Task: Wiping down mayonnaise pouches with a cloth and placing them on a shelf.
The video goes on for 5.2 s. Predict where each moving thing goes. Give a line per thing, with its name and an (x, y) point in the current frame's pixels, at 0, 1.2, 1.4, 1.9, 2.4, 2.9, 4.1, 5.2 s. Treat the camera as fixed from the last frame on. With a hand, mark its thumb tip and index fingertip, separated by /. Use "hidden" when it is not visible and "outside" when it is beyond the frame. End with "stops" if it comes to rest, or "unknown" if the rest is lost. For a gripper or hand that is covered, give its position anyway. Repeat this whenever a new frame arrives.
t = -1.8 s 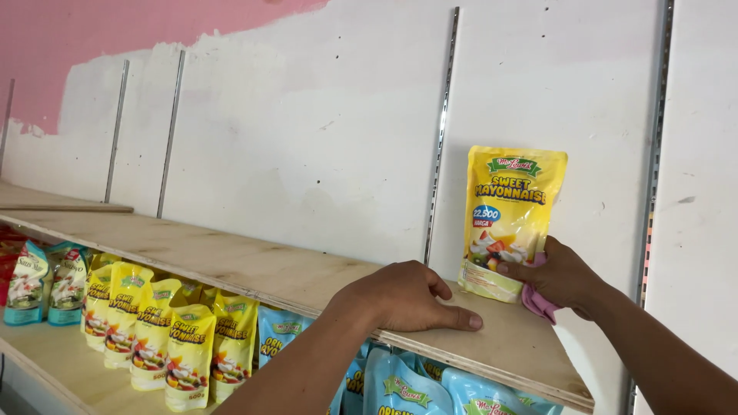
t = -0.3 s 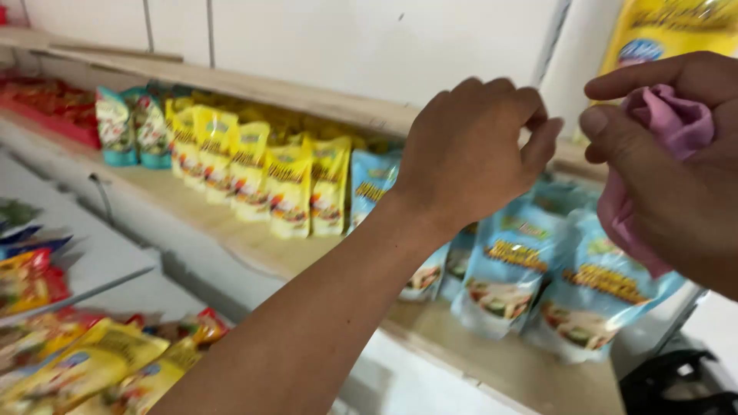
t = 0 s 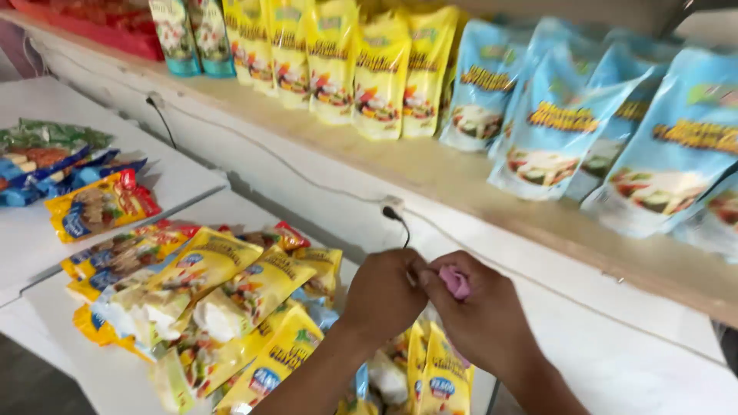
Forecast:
pink cloth: (454, 280) (291, 346) (299, 343) (329, 346) (368, 372) hidden (451, 367) (390, 327)
yellow sweet mayonnaise pouch: (256, 290) (253, 280) (255, 275) (249, 301) (248, 267) (248, 267) (323, 258) (279, 323)
light blue mayonnaise pouch: hidden hidden hidden hidden (455, 369) (481, 342) (435, 314) (490, 140)
left hand: (432, 276)/(424, 278) (247, 297)/(244, 316) (248, 285)/(247, 302) (233, 313)/(245, 323) (303, 329)/(284, 296) (315, 354)/(308, 319) (309, 243)/(306, 242) (235, 325)/(235, 316)
right hand: (427, 280)/(434, 278) (288, 334)/(296, 328) (301, 328)/(306, 326) (348, 289)/(323, 305) (361, 338)/(384, 323) (475, 366)/(485, 371) (471, 328)/(482, 329) (405, 278)/(416, 296)

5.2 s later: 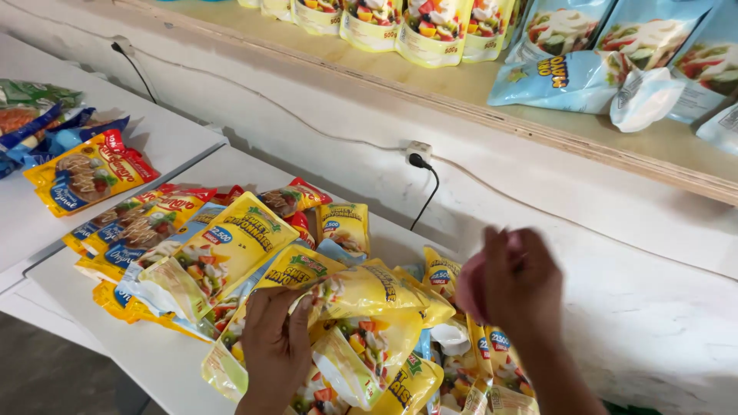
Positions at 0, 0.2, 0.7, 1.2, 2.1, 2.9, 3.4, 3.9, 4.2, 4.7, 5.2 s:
pink cloth: (475, 286) (438, 352) (451, 362) (426, 315) (268, 356) (367, 278) (394, 306) (379, 286) (296, 337) (302, 311) (305, 320)
yellow sweet mayonnaise pouch: (357, 292) (376, 292) (373, 345) (354, 336) (355, 320) (323, 333) (322, 331) (324, 335) (350, 312) (345, 321) (348, 319)
left hand: (306, 299)/(304, 289) (325, 302)/(325, 293) (320, 361)/(296, 387) (288, 352)/(293, 378) (265, 348)/(276, 354) (253, 340)/(269, 345) (268, 339)/(276, 342) (261, 341)/(282, 348) (263, 344)/(286, 339) (264, 341)/(285, 347) (266, 337)/(281, 339)
right hand: (491, 232)/(499, 251) (449, 280)/(430, 300) (440, 313)/(436, 314) (428, 277)/(436, 266) (277, 356)/(265, 341) (358, 275)/(358, 267) (393, 317)/(390, 317) (378, 290)/(374, 288) (281, 331)/(283, 321) (291, 309)/(292, 298) (316, 305)/(311, 298)

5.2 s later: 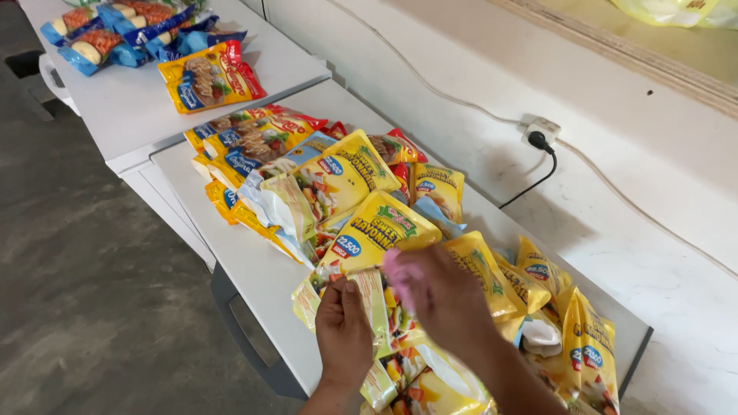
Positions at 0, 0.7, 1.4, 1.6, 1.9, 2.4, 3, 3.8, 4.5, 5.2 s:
pink cloth: (404, 277) (501, 287) (493, 287) (491, 285) (492, 286) (498, 286) (557, 244) (490, 262) (420, 259) (421, 259)
yellow sweet mayonnaise pouch: (444, 288) (420, 292) (417, 298) (415, 299) (418, 299) (418, 299) (465, 290) (425, 299) (411, 312) (409, 307)
yellow sweet mayonnaise pouch: (364, 242) (364, 242) (369, 234) (369, 212) (381, 217) stops
left hand: (349, 281)/(363, 287) (371, 361)/(364, 332) (345, 262)/(330, 238) (356, 233)/(343, 213) (369, 253)/(341, 213) (379, 372)/(359, 331) (382, 286)/(381, 290) (355, 292)/(366, 322) (349, 297)/(369, 313) (358, 303)/(361, 315)
right hand: (418, 265)/(414, 256) (501, 275)/(506, 263) (492, 281)/(498, 278) (490, 281)/(496, 278) (490, 282)/(497, 279) (498, 277)/(497, 278) (565, 216)/(548, 211) (497, 260)/(498, 254) (415, 258)/(404, 245) (428, 276)/(407, 262)

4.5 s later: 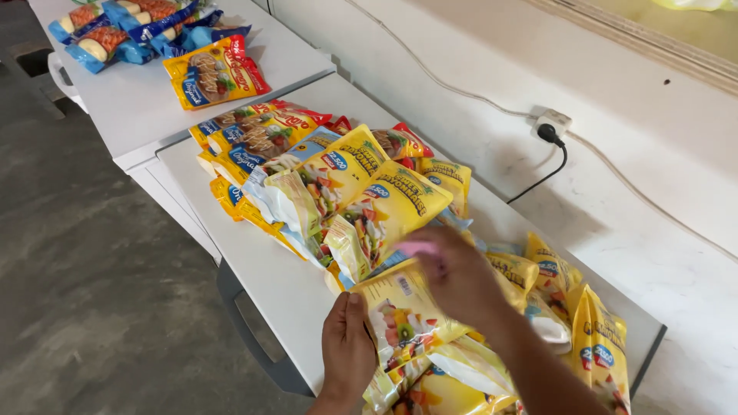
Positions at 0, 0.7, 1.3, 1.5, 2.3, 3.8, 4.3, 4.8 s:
pink cloth: (422, 254) (423, 254) (498, 264) (447, 280) (495, 245) hidden outside hidden
yellow sweet mayonnaise pouch: (415, 307) (413, 302) (430, 287) (420, 288) (435, 288) (729, 252) outside hidden
left hand: (352, 293)/(373, 309) (360, 300)/(364, 311) (390, 315)/(392, 339) (402, 335)/(388, 352) (404, 327)/(409, 338) unknown
right hand: (417, 253)/(406, 241) (431, 271)/(410, 257) (512, 274)/(505, 270) (454, 292)/(450, 283) (492, 245)/(489, 236) outside unknown

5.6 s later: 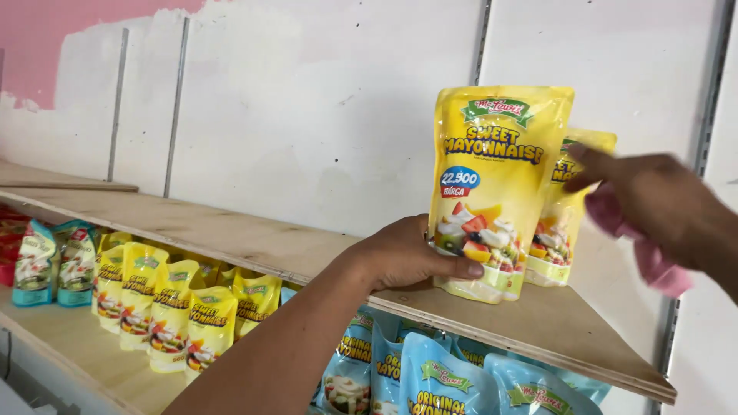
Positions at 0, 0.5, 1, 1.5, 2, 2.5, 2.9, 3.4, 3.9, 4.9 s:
pink cloth: (637, 240) (519, 297) (504, 286) (493, 254) (403, 223) (405, 227) (406, 227) (406, 228) (407, 230) (397, 199)
yellow sweet mayonnaise pouch: (494, 191) (483, 195) (472, 200) (457, 200) (461, 188) (461, 188) (458, 189) (459, 189) (458, 196) (458, 196)
left hand: (480, 270)/(472, 242) (454, 268)/(445, 255) (443, 279)/(411, 271) (453, 266)/(431, 232) (400, 237)/(386, 222) (399, 244)/(389, 228) (401, 245)/(389, 230) (403, 247)/(391, 233) (400, 245)/(394, 232) (390, 196)/(378, 159)
right hand: (575, 154)/(574, 204) (475, 266)/(486, 277) (460, 255)/(465, 257) (481, 211)/(466, 219) (464, 266)/(419, 239) (463, 265)/(426, 242) (459, 265)/(420, 240) (459, 264)/(420, 239) (467, 237)/(436, 209) unknown

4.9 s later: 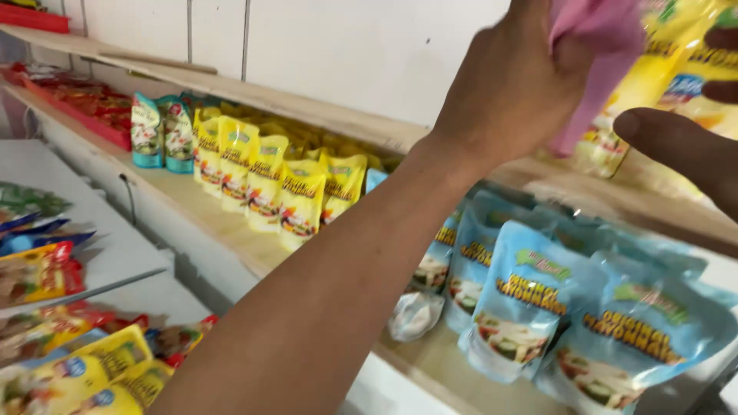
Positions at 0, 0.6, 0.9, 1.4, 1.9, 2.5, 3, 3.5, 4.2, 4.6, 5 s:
pink cloth: (594, 52) outside outside outside hidden hidden outside outside outside outside outside
left hand: (586, 46)/outside outside outside outside outside outside outside outside outside outside (109, 403)/(141, 412)

